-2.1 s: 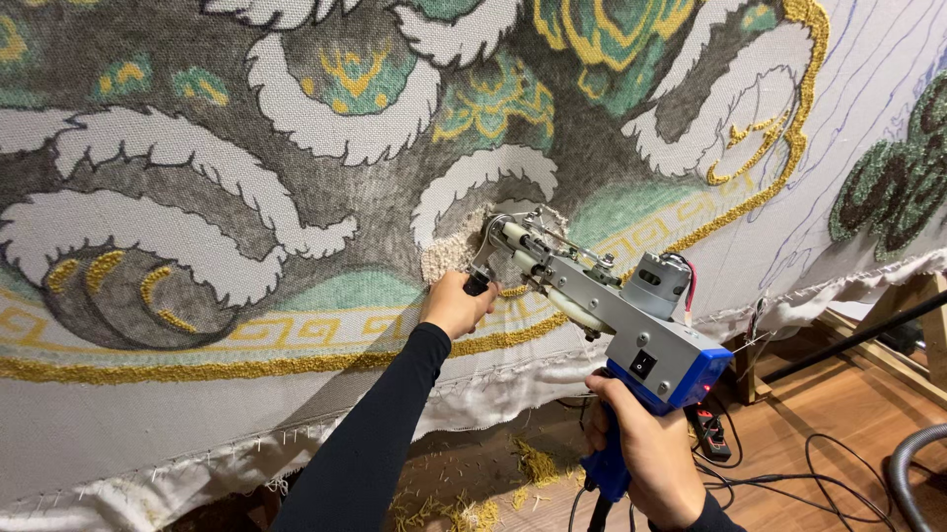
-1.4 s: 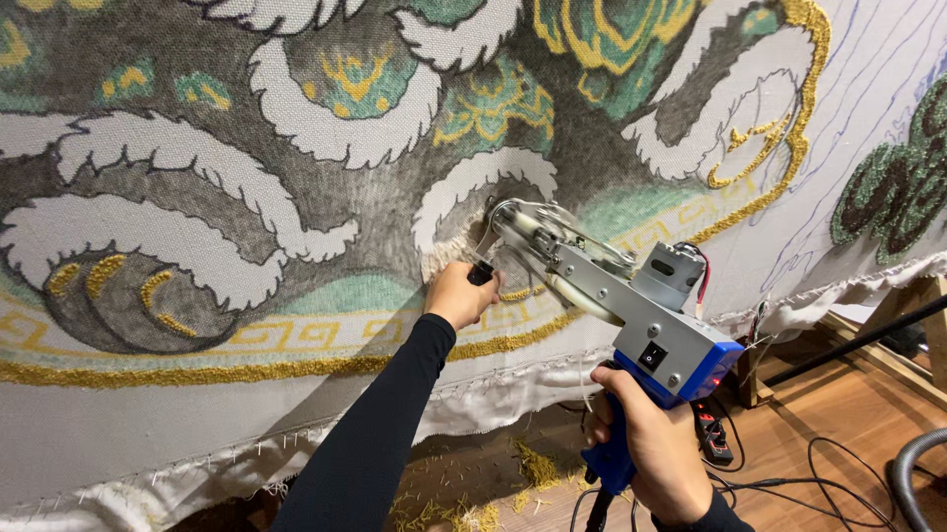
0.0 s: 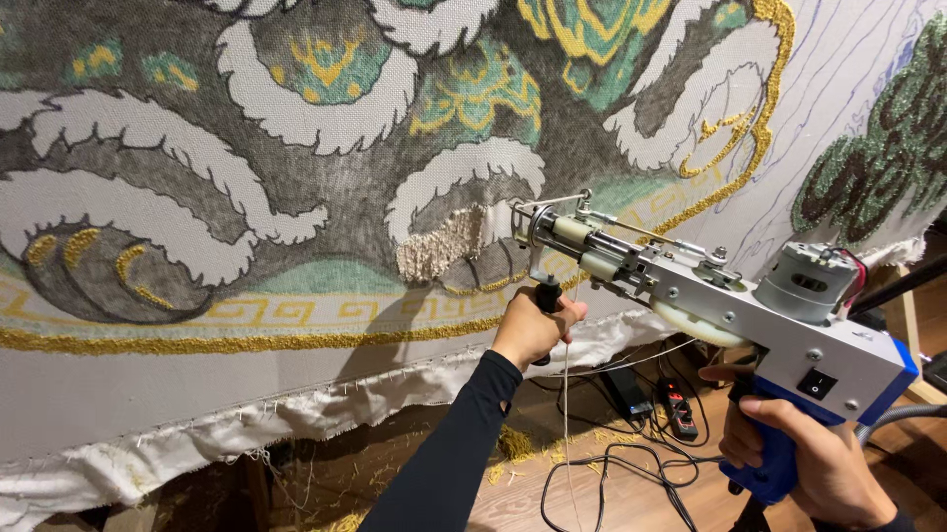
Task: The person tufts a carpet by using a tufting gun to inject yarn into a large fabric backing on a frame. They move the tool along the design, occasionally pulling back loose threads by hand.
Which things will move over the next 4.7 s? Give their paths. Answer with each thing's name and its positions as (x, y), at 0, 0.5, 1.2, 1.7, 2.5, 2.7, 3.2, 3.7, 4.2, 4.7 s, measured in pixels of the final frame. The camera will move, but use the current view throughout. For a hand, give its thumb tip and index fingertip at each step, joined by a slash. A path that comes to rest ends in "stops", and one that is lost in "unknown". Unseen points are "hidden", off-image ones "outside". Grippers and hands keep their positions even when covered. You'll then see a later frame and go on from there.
blue and silver tufting gun: (752, 325) (702, 323) (679, 316) (669, 312) (616, 320) (616, 318) (609, 310) (608, 305) (611, 298) (617, 286)
left hand: (586, 307)/(576, 319) (564, 311)/(571, 321) (554, 316)/(552, 325) (551, 307)/(544, 320) (518, 293)/(514, 295) (515, 291)/(514, 290) (509, 285)/(507, 287) (509, 275)/(505, 288) (508, 265)/(502, 276) (504, 256)/(498, 266)
right hand: (753, 398)/(726, 388) (708, 398)/(705, 416) (680, 389)/(655, 383) (666, 382)/(673, 403) (598, 381)/(590, 383) (598, 381)/(591, 388) (588, 371)/(589, 392) (587, 367)/(576, 370) (583, 360)/(584, 372) (588, 352)/(585, 359)

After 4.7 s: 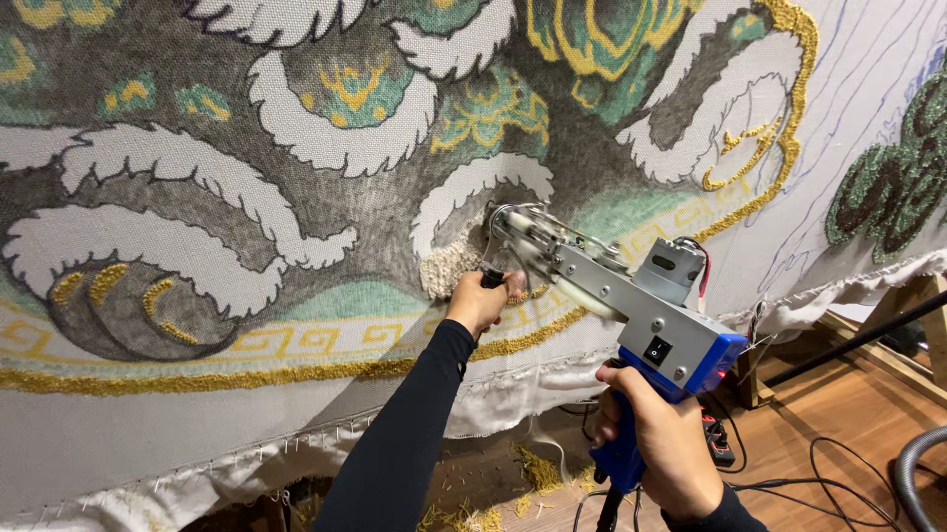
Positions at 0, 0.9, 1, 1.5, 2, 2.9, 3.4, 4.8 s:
blue and silver tufting gun: (635, 306) (754, 334) (773, 333) (721, 340) (705, 332) (672, 329) (642, 330) (635, 320)
left hand: (518, 276)/(512, 286) (591, 302)/(596, 307) (600, 305)/(598, 310) (582, 326)/(588, 331) (572, 327)/(578, 330) (555, 327)/(556, 331) (536, 317)/(535, 325) (527, 293)/(520, 304)
right hand: (609, 376)/(606, 383) (755, 415)/(759, 441) (775, 416)/(784, 459) (737, 419)/(737, 440) (718, 410)/(722, 426) (675, 406)/(663, 411) (631, 401)/(619, 402) (615, 388)/(604, 393)

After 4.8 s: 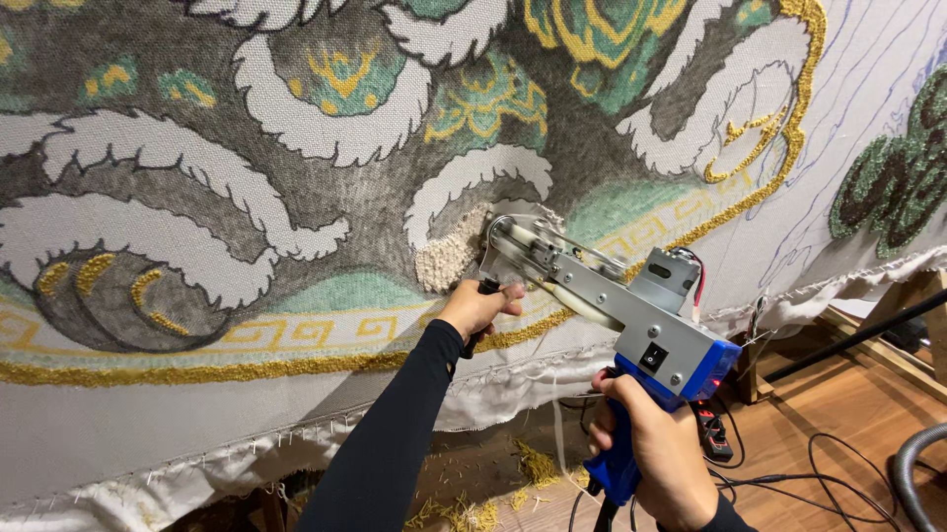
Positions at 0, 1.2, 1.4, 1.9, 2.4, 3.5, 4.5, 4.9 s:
blue and silver tufting gun: (630, 313) (735, 318) (787, 327) (737, 332) (718, 326) (716, 316) (718, 312) (706, 314)
left hand: (523, 286)/(517, 297) (583, 289)/(588, 307) (606, 288)/(612, 298) (589, 315)/(597, 322) (576, 318)/(587, 315) (579, 322)/(581, 330) (586, 312)/(582, 322) (579, 309)/(577, 319)
right hand: (608, 382)/(597, 386) (739, 403)/(745, 435) (787, 413)/(748, 408) (758, 415)/(736, 409) (730, 403)/(725, 417) (735, 394)/(736, 410) (740, 388)/(738, 401) (721, 386)/(725, 404)

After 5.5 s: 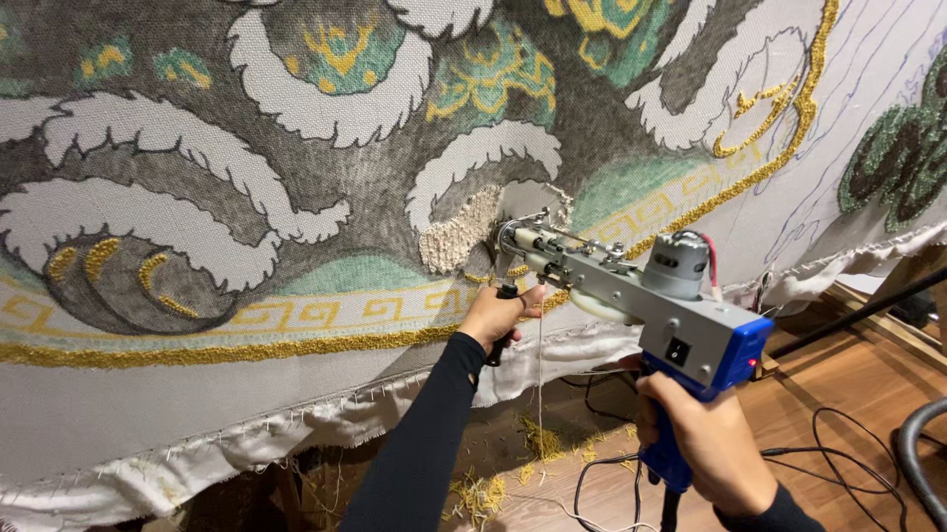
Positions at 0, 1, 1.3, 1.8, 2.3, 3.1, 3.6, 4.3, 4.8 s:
blue and silver tufting gun: (651, 307) (627, 318) (628, 320) (626, 314) (624, 304) (654, 305) (629, 296) (648, 297) (754, 297)
left hand: (544, 286)/(533, 303) (495, 280)/(465, 273) (496, 277)/(468, 270) (493, 272)/(461, 255) (487, 260)/(459, 251) (533, 279)/(520, 289) (508, 264)/(481, 272) (528, 260)/(502, 277) (587, 284)/(601, 286)
right hand: (648, 379)/(649, 394) (617, 385)/(608, 386) (617, 385)/(607, 386) (613, 381)/(608, 385) (606, 371)/(596, 375) (647, 382)/(632, 383) (607, 371)/(599, 372) (631, 371)/(617, 367) (762, 380)/(757, 397)

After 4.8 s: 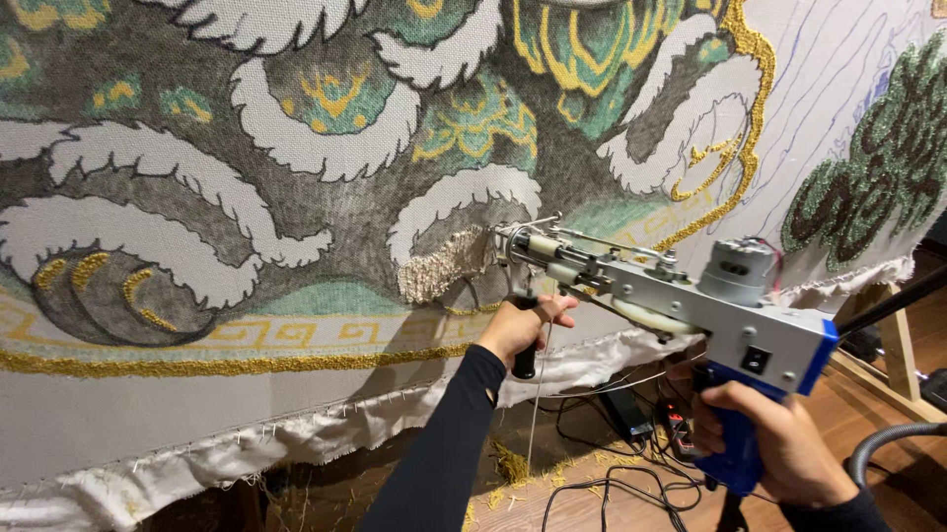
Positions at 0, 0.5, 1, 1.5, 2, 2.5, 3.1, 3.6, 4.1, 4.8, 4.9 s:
blue and silver tufting gun: (704, 315) (768, 322) (717, 347) (696, 344) (692, 336) (684, 334) (658, 326) (617, 334) (603, 333) stops
left hand: (560, 303)/(572, 306) (586, 304)/(575, 322) (577, 324)/(575, 344) (564, 331)/(559, 349) (563, 328)/(563, 343) (559, 324)/(561, 341) (541, 314)/(540, 333) (516, 328)/(485, 348) (463, 310)/(458, 318) (469, 307)/(455, 299) (468, 307)/(455, 297)
right hand: (712, 389)/(708, 405) (764, 400)/(759, 428) (723, 420)/(702, 407) (702, 417)/(704, 433) (695, 404)/(673, 397) (686, 405)/(661, 396) (652, 391)/(661, 412) (614, 394)/(601, 380) (597, 394)/(587, 395) stops

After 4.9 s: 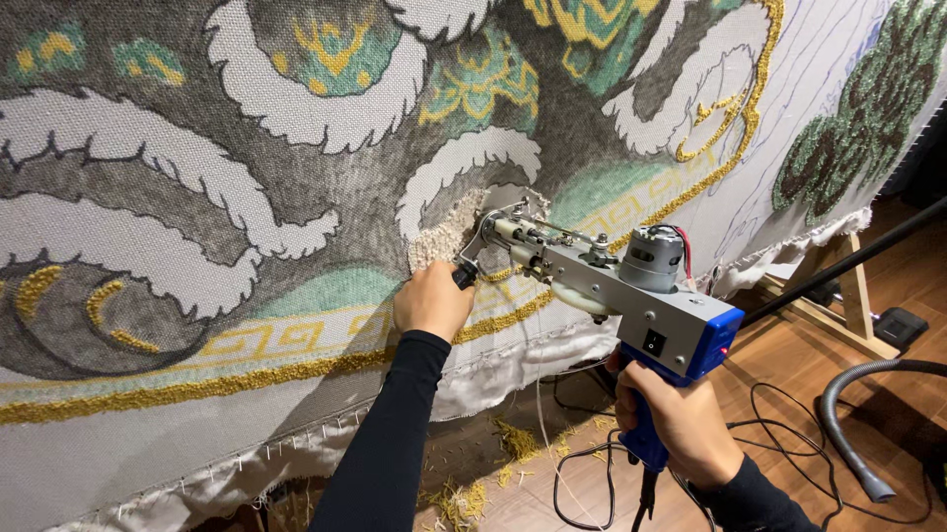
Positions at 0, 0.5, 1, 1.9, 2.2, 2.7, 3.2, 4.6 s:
blue and silver tufting gun: (626, 301) (627, 301) (628, 295) (629, 286) (629, 283) (630, 282) (651, 285) (858, 272)
left hand: (471, 289)/(454, 279) (469, 281)/(451, 269) (466, 276)/(450, 263) (459, 265)/(446, 254) (457, 260)/(446, 252) (461, 261)/(446, 247) (518, 277)/(500, 293) (502, 265)/(525, 267)
right hand: (627, 368)/(615, 368) (622, 367)/(617, 376) (618, 366)/(610, 368) (619, 357)/(608, 359) (619, 354)/(607, 359) (621, 355)/(609, 357) (657, 354)/(633, 344) (881, 374)/(797, 333)

